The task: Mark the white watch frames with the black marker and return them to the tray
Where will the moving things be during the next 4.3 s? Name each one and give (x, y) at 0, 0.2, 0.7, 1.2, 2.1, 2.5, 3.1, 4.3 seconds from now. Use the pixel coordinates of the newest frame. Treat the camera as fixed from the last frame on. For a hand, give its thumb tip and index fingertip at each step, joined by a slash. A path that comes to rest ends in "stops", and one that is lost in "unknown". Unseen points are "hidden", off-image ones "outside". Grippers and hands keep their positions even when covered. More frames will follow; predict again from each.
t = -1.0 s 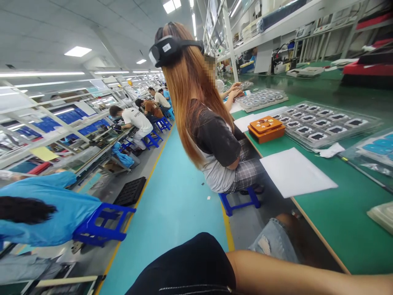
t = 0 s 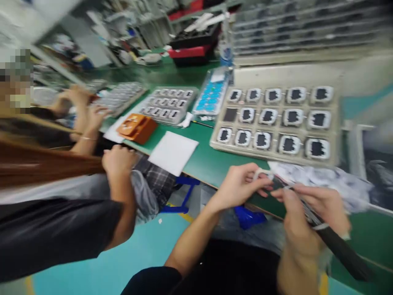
black marker: (325, 233) (320, 233) (317, 229) (316, 233) (308, 239) (306, 238) (312, 239) (336, 244)
white watch frame: (264, 178) (266, 181) (266, 181) (265, 181) (265, 182) (265, 181) (265, 182) (232, 115)
left hand: (283, 184)/(265, 184) (281, 185)/(266, 186) (274, 184)/(263, 189) (270, 184)/(261, 191) (270, 186)/(257, 193) (276, 186)/(253, 192) (276, 187)/(256, 192) (232, 111)/(223, 103)
right hand: (284, 187)/(297, 190) (283, 190)/(289, 195) (282, 189)/(283, 192) (280, 190)/(284, 192) (278, 192)/(281, 201) (277, 192)/(279, 203) (279, 194)/(284, 198) (299, 196)/(302, 202)

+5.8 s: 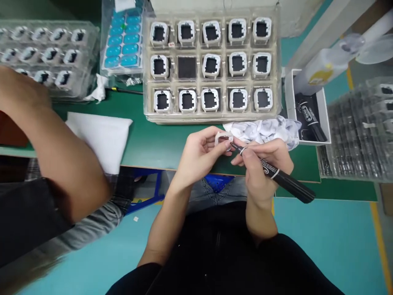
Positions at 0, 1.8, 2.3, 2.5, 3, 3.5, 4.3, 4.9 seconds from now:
black marker: (276, 174) hidden hidden hidden (274, 181) (272, 166) (282, 164) (279, 166)
white watch frame: (223, 141) (221, 141) (223, 140) (220, 140) (221, 140) (219, 139) (217, 131) (217, 133)
left hand: (243, 142)/(230, 142) (243, 143)/(229, 145) (242, 142)/(228, 144) (242, 144)/(228, 143) (241, 139)/(229, 140) (237, 137)/(227, 136) (227, 132)/(222, 124) (216, 122)/(216, 125)

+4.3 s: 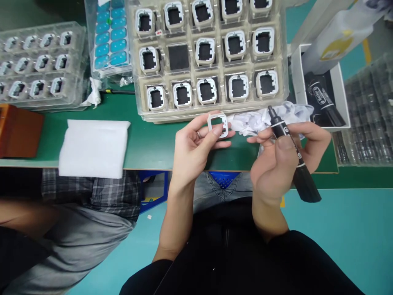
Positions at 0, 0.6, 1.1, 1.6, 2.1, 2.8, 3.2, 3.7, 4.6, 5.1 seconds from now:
black marker: (295, 157) (292, 160) (292, 161) (293, 162) (282, 166) (276, 166) (293, 162) (281, 164) (278, 165) (277, 164)
white watch frame: (217, 125) (218, 127) (219, 130) (220, 131) (218, 129) (219, 129) (214, 125) (215, 128) (221, 133) (221, 133)
left hand: (228, 126)/(222, 118) (214, 116)/(216, 119) (218, 126)/(217, 117) (237, 140)/(224, 120) (239, 135)/(219, 119) (237, 137)/(219, 121) (219, 123)/(225, 115) (219, 131)/(214, 111) (234, 135)/(226, 123) (236, 134)/(231, 131)
right hand: (276, 137)/(291, 129) (268, 140)/(279, 131) (268, 142)/(280, 131) (268, 142)/(277, 132) (254, 145)/(261, 135) (247, 146)/(254, 137) (280, 148)/(291, 128) (254, 151)/(264, 129) (253, 147)/(257, 130) (252, 147)/(256, 130)

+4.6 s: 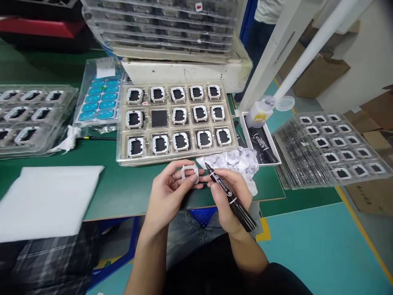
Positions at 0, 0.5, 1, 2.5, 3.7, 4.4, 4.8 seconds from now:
black marker: (231, 198) (231, 197) (228, 200) (244, 182) (227, 209) (225, 207) (224, 207)
left hand: (200, 175)/(195, 165) (201, 175)/(199, 170) (202, 173)/(196, 169) (201, 174)/(195, 165) (206, 178)/(200, 176) stops
right hand: (213, 185)/(214, 172) (213, 185)/(214, 172) (209, 186)/(215, 174) (234, 173)/(236, 173) (204, 192)/(209, 189) (201, 189)/(206, 186) (201, 188)/(206, 186)

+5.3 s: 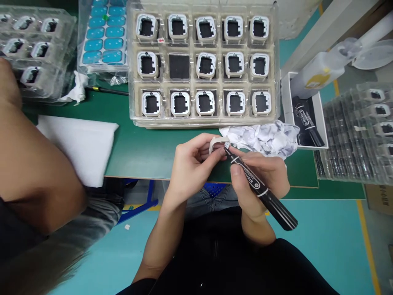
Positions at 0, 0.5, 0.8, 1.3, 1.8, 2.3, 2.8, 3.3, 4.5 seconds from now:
left hand: (231, 149)/(227, 145) (232, 150)/(227, 144) (233, 149)/(227, 144) (234, 150)/(226, 144) (232, 146)/(225, 144) (233, 148)/(223, 142) (233, 150)/(222, 127) (235, 149)/(227, 135) (234, 153)/(227, 133)
right hand: (230, 169)/(242, 162) (228, 168)/(243, 162) (228, 168)/(236, 163) (231, 170)/(244, 156) (225, 169)/(245, 152) (230, 166)/(241, 158) (228, 169)/(242, 160) stops

